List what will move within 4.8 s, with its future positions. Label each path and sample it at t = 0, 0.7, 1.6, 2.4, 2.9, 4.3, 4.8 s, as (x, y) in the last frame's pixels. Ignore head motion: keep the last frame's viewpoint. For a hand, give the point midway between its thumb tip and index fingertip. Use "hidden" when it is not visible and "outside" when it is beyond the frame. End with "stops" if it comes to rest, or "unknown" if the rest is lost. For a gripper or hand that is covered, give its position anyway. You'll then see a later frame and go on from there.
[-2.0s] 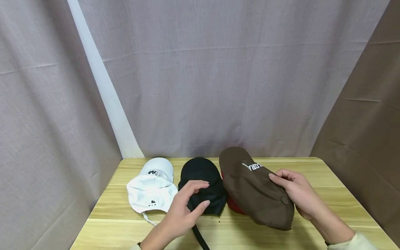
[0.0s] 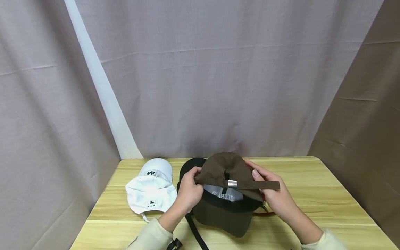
brown baseball cap: hidden (222, 194) (223, 205) (223, 209) (222, 214) (228, 215) (228, 218)

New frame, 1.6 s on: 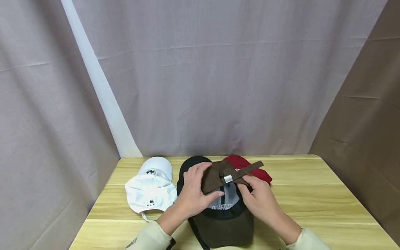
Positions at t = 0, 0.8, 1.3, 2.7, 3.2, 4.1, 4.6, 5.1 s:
brown baseball cap: (224, 205) (223, 209) (223, 214) (228, 215) (228, 218) stops
left hand: (225, 177) (235, 184) (234, 187) stops
right hand: (242, 182) (237, 182) (235, 182) (239, 182) (236, 184) (234, 189) stops

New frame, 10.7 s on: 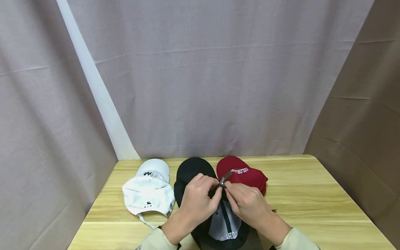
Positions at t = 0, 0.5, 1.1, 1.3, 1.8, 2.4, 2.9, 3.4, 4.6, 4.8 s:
brown baseball cap: (225, 223) (226, 222) (227, 222) (227, 223) (232, 217) (236, 213) (235, 210) (232, 203) (234, 210) (237, 205)
left hand: (227, 185) (224, 186) (227, 185) (228, 183) (219, 182) (220, 191) (221, 197) (215, 194) (211, 195) (214, 202)
right hand: (230, 187) (234, 184) (233, 186) (232, 187) (241, 178) (246, 171) (248, 173) (253, 175) (265, 191) (263, 191)

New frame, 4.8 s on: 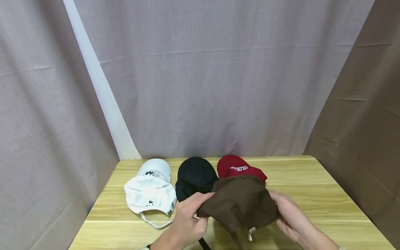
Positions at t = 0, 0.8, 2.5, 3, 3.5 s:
brown baseball cap: (240, 202) (245, 195) hidden hidden (296, 186)
left hand: (216, 200) (222, 194) (205, 190) stops
right hand: (264, 190) (270, 171) unknown

